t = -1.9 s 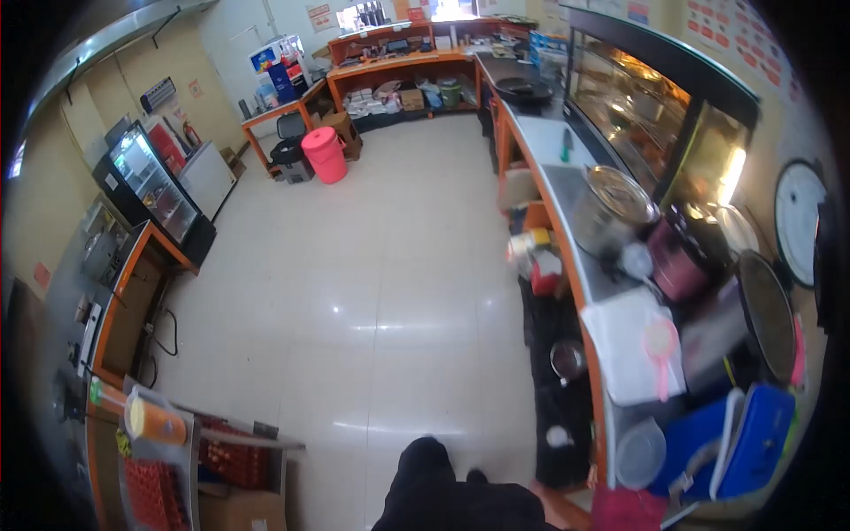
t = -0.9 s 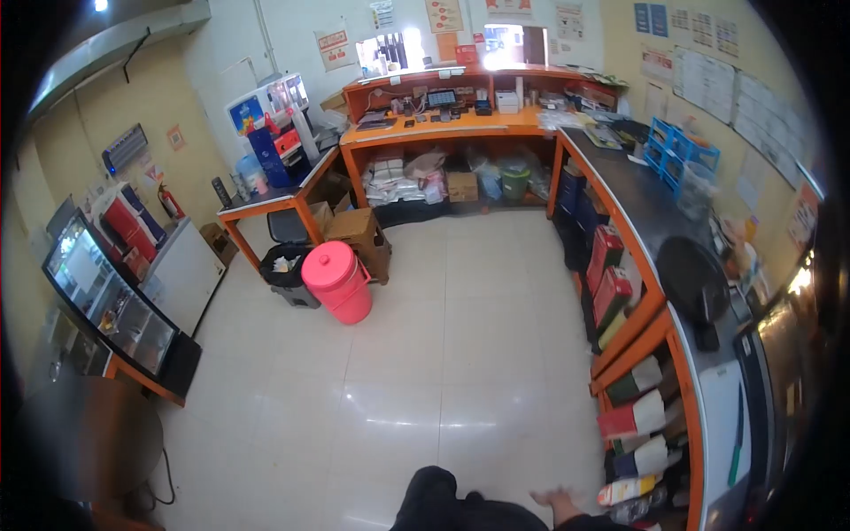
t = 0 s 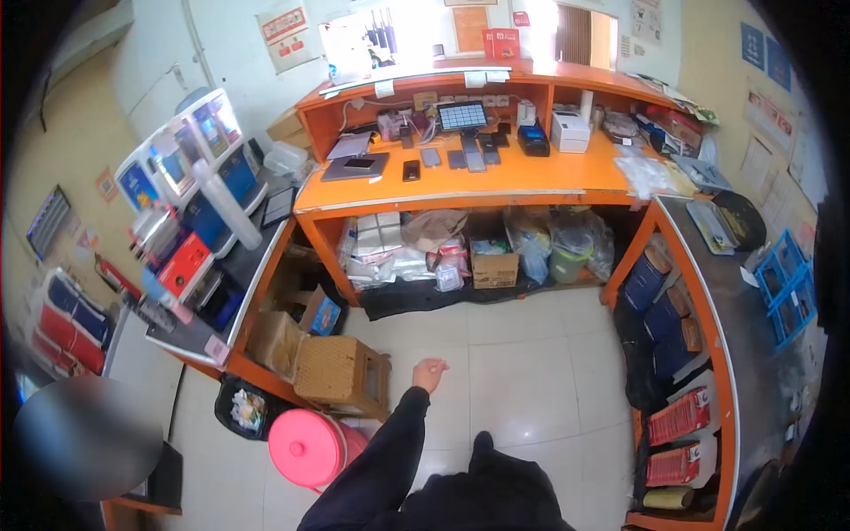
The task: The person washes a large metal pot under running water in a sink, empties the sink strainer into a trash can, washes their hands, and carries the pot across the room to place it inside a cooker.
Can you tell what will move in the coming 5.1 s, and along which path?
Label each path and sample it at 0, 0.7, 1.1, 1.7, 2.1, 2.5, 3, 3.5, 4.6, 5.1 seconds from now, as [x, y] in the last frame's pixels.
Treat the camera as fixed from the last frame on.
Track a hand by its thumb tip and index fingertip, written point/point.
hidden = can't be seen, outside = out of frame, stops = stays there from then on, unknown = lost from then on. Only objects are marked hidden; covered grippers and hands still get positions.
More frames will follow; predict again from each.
left hand: [441, 367]/[441, 363] [412, 182]/[407, 171] [411, 177]/[410, 167] [411, 179]/[410, 168] [411, 179]/[409, 169] [411, 179]/[408, 168] [405, 167]/[404, 159] [407, 165]/[411, 158] [400, 164]/[403, 157] [402, 158]/[398, 157]
right hand: outside [503, 313]/[515, 313] [467, 360]/[478, 369] [465, 303]/[478, 309] [461, 329]/[475, 336] [466, 309]/[480, 314] [463, 327]/[477, 334] [464, 325]/[477, 333] [461, 330]/[475, 338] [455, 372]/[467, 381]

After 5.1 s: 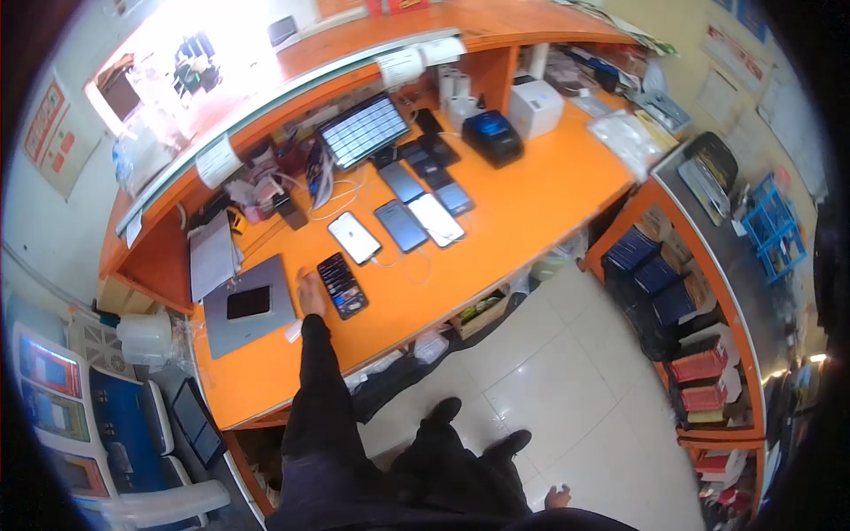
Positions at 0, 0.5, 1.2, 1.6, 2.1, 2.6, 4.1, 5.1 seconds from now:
left hand: [316, 275]/[304, 269] [607, 496]/[614, 494] [695, 503]/[694, 496] unknown
right hand: [549, 491]/[562, 488] outside outside unknown

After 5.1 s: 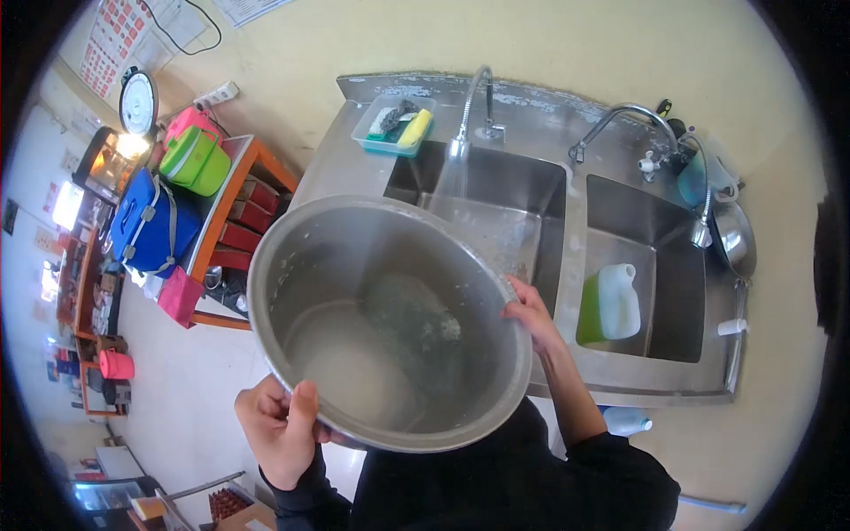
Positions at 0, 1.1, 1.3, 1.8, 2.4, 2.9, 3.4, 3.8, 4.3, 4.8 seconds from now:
large metal pot: [389, 323] [422, 279] [425, 268] [439, 229] [451, 222] [447, 227] [446, 230] [446, 229] [445, 227] [450, 233]
flexible chrome faucet sprayer: [460, 146] [460, 146] [459, 146] [422, 127] [432, 126] [450, 134] [457, 139] [481, 148] [509, 158] [461, 150]
left hand: [304, 380]/[315, 399] [426, 259]/[375, 277] [375, 205]/[352, 247] [413, 142]/[401, 187] [435, 149]/[426, 184] [439, 161]/[423, 193] [451, 178]/[425, 200] [466, 225]/[426, 210] [475, 233]/[422, 220] [475, 245]/[423, 227]
right hand: [505, 314]/[489, 282] [490, 185]/[485, 183] [461, 131]/[459, 122] [431, 118]/[431, 109] [446, 114]/[442, 105] [463, 118]/[460, 108] [469, 126]/[468, 116] [483, 141]/[482, 118] [508, 159]/[505, 138] [470, 157]/[470, 126]

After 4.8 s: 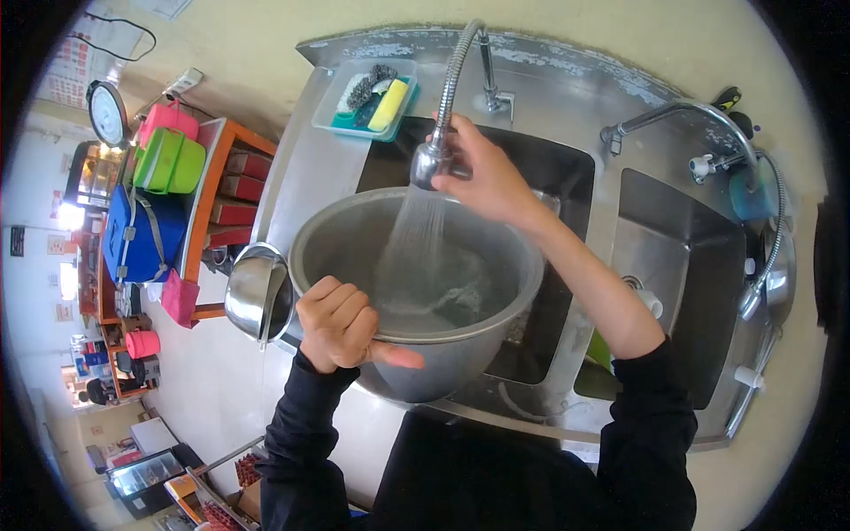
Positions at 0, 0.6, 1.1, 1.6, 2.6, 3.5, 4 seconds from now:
large metal pot: [417, 284] [408, 287] [407, 292] [400, 297] [396, 349] [405, 358] [416, 355]
left hand: [422, 361]/[350, 337] [421, 368]/[349, 356] [413, 367]/[344, 347] [398, 410]/[318, 334] [443, 492]/[386, 413] [636, 316]/[542, 288] [447, 449]/[355, 358]
right hand: [441, 180]/[443, 125] [384, 235]/[383, 225] [476, 216]/[470, 199] [491, 304]/[506, 262] [448, 388]/[473, 352] [477, 355]/[449, 354] [488, 342]/[486, 308]

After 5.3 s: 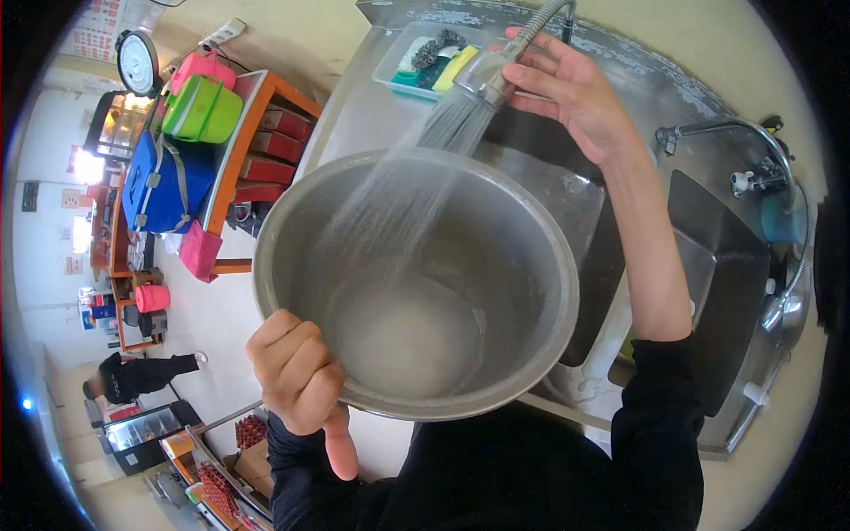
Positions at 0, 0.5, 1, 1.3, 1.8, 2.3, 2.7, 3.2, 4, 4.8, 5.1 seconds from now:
large metal pot: [416, 284] [398, 296] [398, 311] [403, 317] [425, 320] [428, 328] [421, 338] [431, 340] [426, 343] [409, 353] [408, 359]
flexible chrome faucet sprayer: [487, 77] [526, 99] stops
left hand: [368, 476]/[325, 379] [392, 488]/[336, 414] [422, 506]/[365, 464] [419, 502]/[366, 478] [413, 514]/[369, 473] [422, 520]/[369, 474] [410, 526]/[364, 475] outside/[382, 487] [396, 488]/[383, 465] [388, 459]/[367, 468] [383, 446]/[362, 458]
right hand: [512, 69]/[506, 40] [502, 289]/[481, 261] [447, 327]/[424, 297] [448, 309]/[441, 273] [411, 304]/[425, 268] [409, 299]/[445, 259] [432, 299]/[421, 278] [400, 279]/[425, 246] [481, 340]/[442, 331] [407, 438]/[411, 441] [553, 303]/[531, 274]

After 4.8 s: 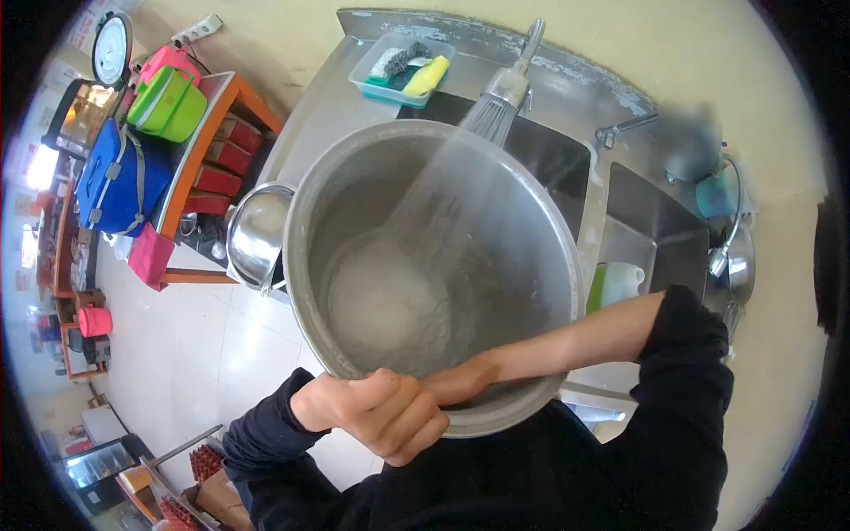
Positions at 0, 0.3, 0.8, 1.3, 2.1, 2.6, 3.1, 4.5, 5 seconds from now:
large metal pot: [433, 277] [432, 283] [418, 273] [414, 277] [369, 278] [363, 278] [424, 268] [429, 275] [428, 276]
left hand: [419, 403]/[400, 416] [408, 392]/[390, 408] [388, 391]/[377, 400] [473, 392]/[477, 381] [558, 315]/[548, 309] [564, 326]/[549, 310] [533, 336]/[540, 331] [541, 330]/[539, 338] [539, 331]/[538, 341]
right hand: [414, 402]/[410, 415] [526, 262]/[503, 239] [508, 227]/[502, 207] [463, 248]/[454, 230] [442, 280]/[436, 277] [438, 288]/[430, 281] [445, 273]/[442, 271] [468, 295]/[465, 294] [469, 293]/[465, 292]

